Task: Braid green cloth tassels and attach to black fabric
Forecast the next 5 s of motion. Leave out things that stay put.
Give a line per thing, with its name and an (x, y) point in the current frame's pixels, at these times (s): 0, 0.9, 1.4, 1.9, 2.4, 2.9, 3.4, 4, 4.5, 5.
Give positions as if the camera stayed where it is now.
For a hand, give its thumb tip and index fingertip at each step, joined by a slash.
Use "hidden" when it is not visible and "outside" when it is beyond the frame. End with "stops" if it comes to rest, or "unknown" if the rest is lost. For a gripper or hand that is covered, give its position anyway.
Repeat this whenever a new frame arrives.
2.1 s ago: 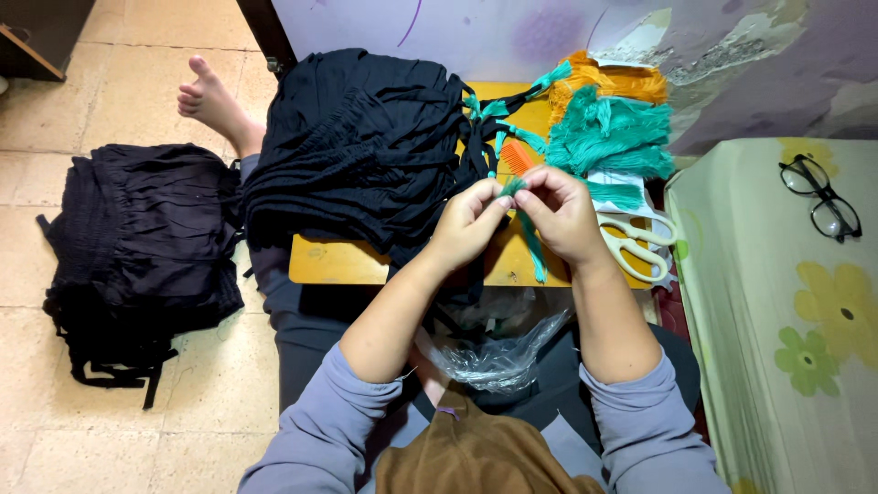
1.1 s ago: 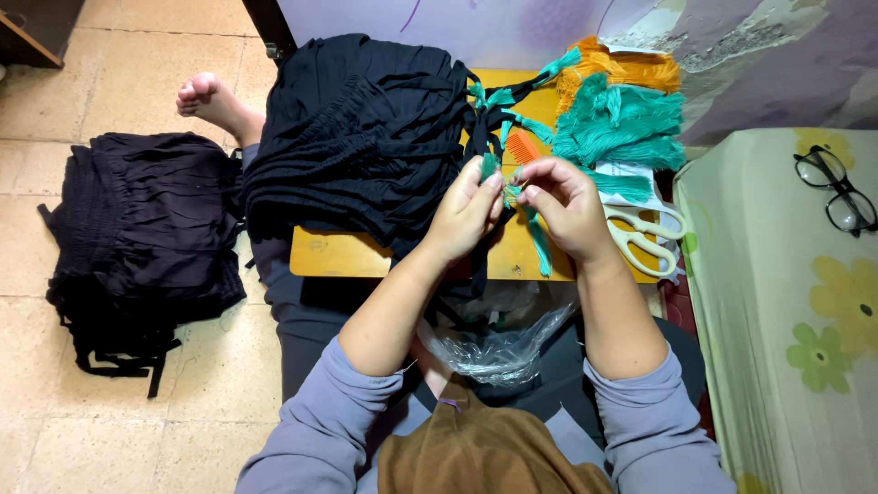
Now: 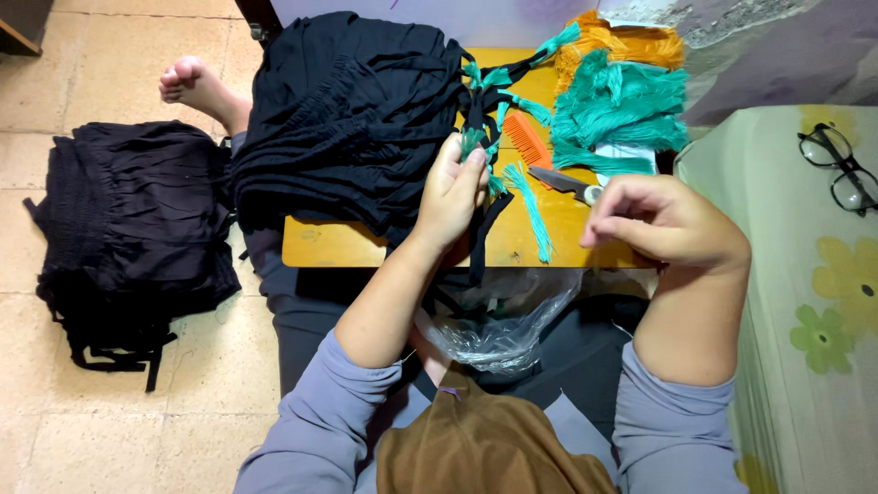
green thread tassel bundle: (473, 141) (490, 156) (487, 157) (479, 152) (483, 157) (475, 149) (472, 148) (492, 217) (515, 172) (498, 133)
left hand: (481, 150)/(473, 164) (502, 165)/(505, 172) (498, 163)/(502, 168) (489, 158)/(500, 166) (494, 161)/(501, 166) (484, 154)/(494, 162) (485, 152)/(481, 167) (447, 151)/(521, 141) (517, 178)/(507, 193) (490, 158)/(514, 166)
right hand: (597, 224)/(596, 232) (513, 174)/(509, 164) (515, 167)/(513, 170) (515, 166)/(513, 166) (508, 169)/(508, 169) (553, 162)/(561, 163) (588, 213)/(593, 220) (485, 197)/(461, 154) (528, 136)/(532, 155) (532, 145)/(543, 124)

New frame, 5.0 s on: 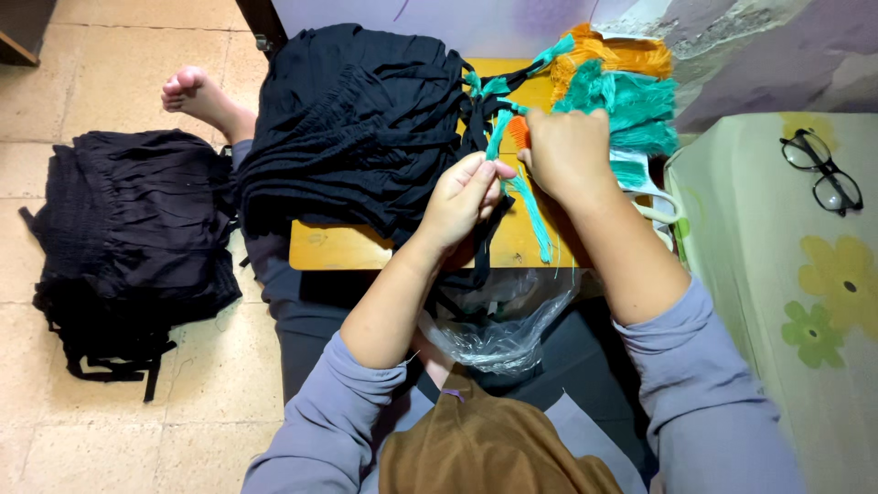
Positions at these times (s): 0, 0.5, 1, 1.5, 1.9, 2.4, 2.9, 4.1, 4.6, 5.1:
green thread tassel bundle: (497, 140) (490, 156) (494, 166) (471, 159) (458, 156) (459, 137) (501, 197) (501, 163) (514, 158) (503, 169)
orange plastic comb: (520, 132) (545, 92) (502, 148) (499, 167) (476, 203) (531, 141) (548, 142) stops
left hand: (490, 164)/(512, 171) (452, 142)/(511, 153) (455, 140)/(517, 141) (478, 148)/(510, 143) (460, 138)/(499, 129) (466, 143)/(488, 162) (489, 148)/(536, 199) (499, 161)/(508, 186) (506, 175)/(520, 195) (484, 159)/(496, 134)
right hand: (528, 151)/(539, 131) (545, 95)/(554, 90) (528, 159)/(521, 151) (522, 175)/(521, 166) (505, 189)/(506, 197) (540, 152)/(544, 115) (527, 163)/(530, 152) (507, 181)/(500, 142) (527, 144)/(512, 133) (523, 151)/(511, 138)

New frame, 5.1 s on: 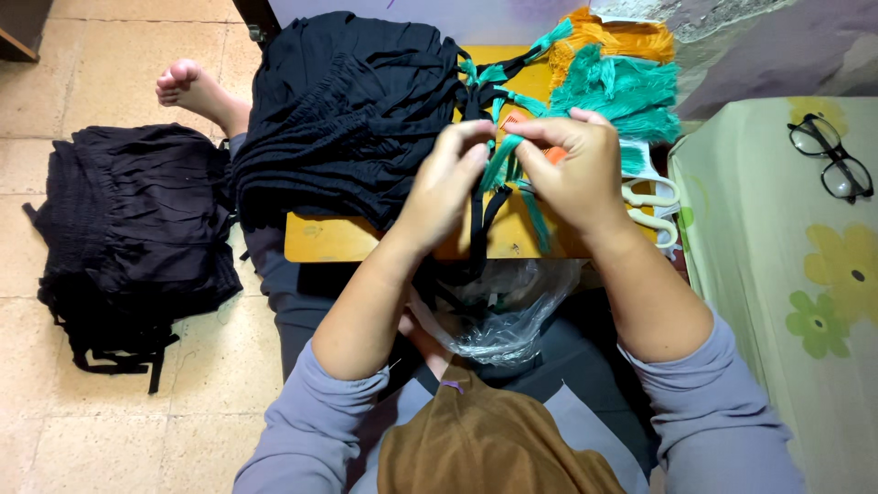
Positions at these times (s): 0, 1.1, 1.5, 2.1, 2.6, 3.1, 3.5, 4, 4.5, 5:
green thread tassel bundle: (499, 161) (518, 166) (514, 167) (522, 142) (534, 137) (519, 154) (508, 157) (514, 156) (519, 158) (505, 165)
black fabric drawstring: (479, 236) (479, 236) (479, 236) (479, 236) (472, 224) (491, 189) (492, 183) (495, 190) (498, 193) (491, 190)
left hand: (479, 151)/(492, 125) (516, 178)/(514, 180) (519, 176)/(518, 188) (493, 167)/(485, 164) (475, 165)/(475, 173) (499, 157)/(501, 149) (496, 156)/(497, 150) (500, 167)/(499, 165) (498, 167)/(502, 166) (494, 162)/(497, 162)
right hand: (519, 142)/(507, 128) (519, 167)/(499, 160) (517, 173)/(506, 163) (545, 126)/(541, 125) (558, 124)/(553, 122) (526, 152)/(517, 146) (511, 159)/(504, 154) (525, 150)/(519, 144) (535, 151)/(527, 146) (508, 168)/(502, 163)

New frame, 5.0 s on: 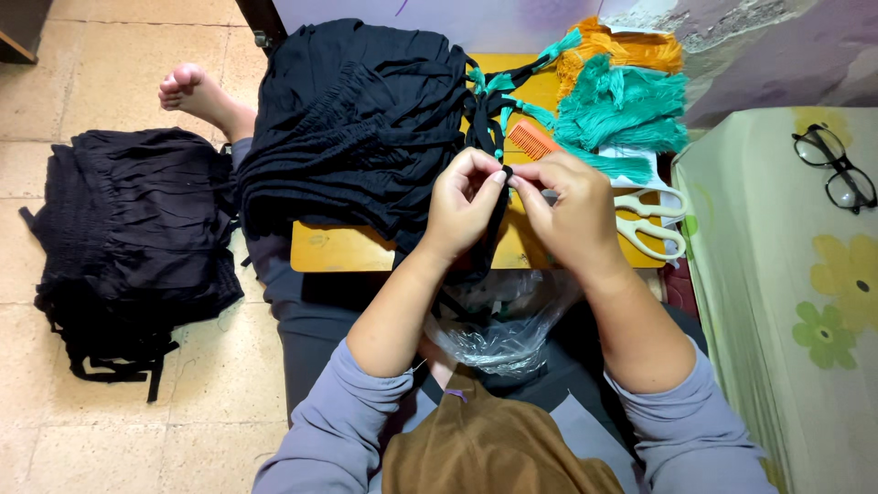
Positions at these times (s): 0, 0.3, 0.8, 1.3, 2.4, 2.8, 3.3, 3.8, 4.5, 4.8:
green thread tassel bundle: (512, 176) (514, 177) (523, 176) (520, 178) (513, 179) (510, 181) (527, 188) (512, 190) (523, 184) (516, 187)
black fabric drawstring: (501, 203) (503, 204) (503, 209) (491, 209) (501, 215) (491, 207) (499, 209) (495, 212) (467, 261) (462, 259)
left hand: (500, 172)/(502, 172) (503, 176)/(506, 176) (511, 178)/(512, 174) (523, 188)/(517, 186) (514, 182)/(512, 182) (513, 185)/(521, 183) (518, 191)/(528, 188) (508, 193)/(521, 173) (516, 177)/(524, 194) (515, 182)/(521, 195)
right hand: (515, 178)/(509, 174) (518, 178)/(511, 173) (536, 175)/(529, 168) (533, 171)/(523, 181) (521, 189)/(522, 187) (526, 183)/(526, 183) (536, 202)/(533, 164) (545, 188)/(536, 188) (532, 181)/(526, 177) (519, 187)/(509, 178)

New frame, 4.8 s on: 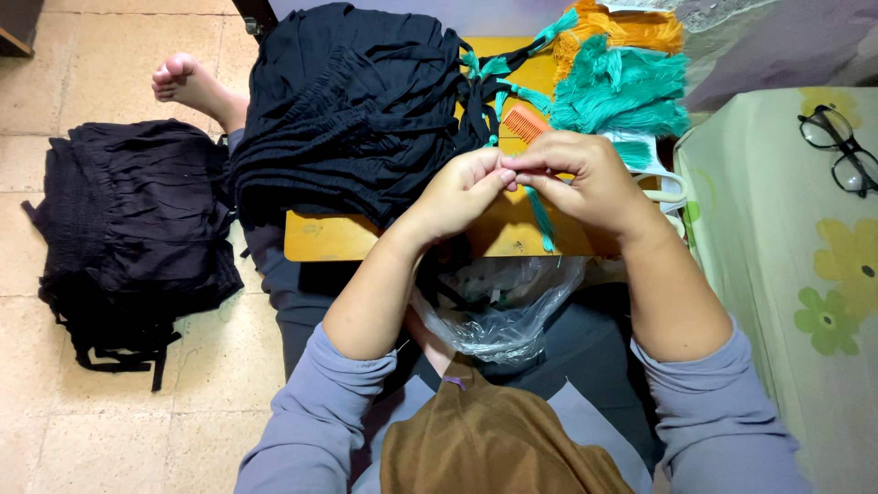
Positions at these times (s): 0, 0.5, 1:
green thread tassel bundle: (514, 174) (504, 181) (484, 179)
right hand: (516, 173)/(506, 165) (535, 170)/(530, 171) (577, 227)/(583, 227)

